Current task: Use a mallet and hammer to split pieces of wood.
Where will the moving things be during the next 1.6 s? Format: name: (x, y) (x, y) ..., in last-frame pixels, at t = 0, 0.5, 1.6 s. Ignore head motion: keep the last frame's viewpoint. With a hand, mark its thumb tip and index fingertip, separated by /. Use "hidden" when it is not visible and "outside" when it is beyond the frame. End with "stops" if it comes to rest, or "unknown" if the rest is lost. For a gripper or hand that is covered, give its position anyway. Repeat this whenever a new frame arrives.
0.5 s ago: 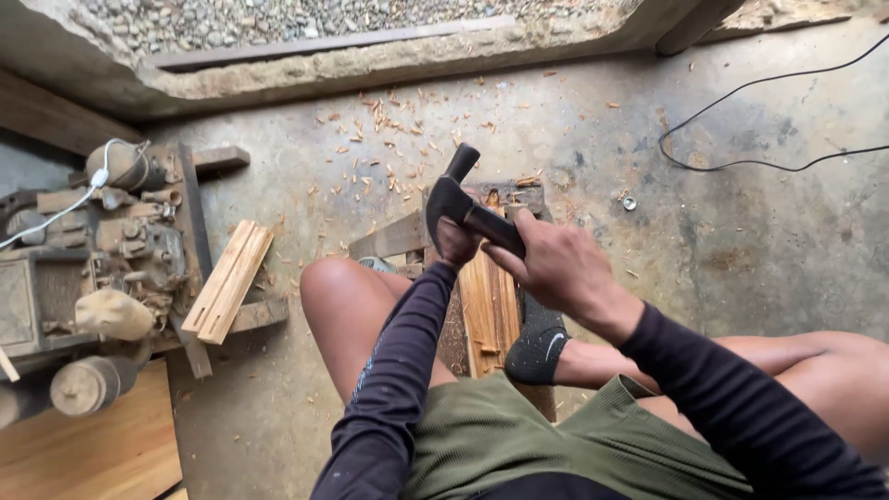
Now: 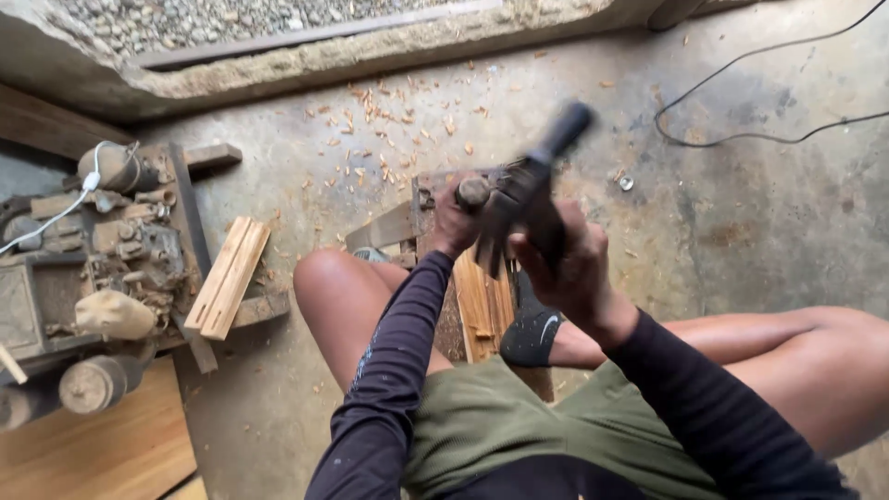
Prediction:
black claw hammer: (535, 199) (520, 207) (494, 201)
chisel with a round handle end: (471, 196) (449, 182) (469, 212)
left hand: (493, 194)/(483, 182) (480, 182)/(466, 174) (492, 212)/(477, 186)
right hand: (516, 234)/(536, 221) (518, 249)/(534, 250) (505, 248)/(536, 242)

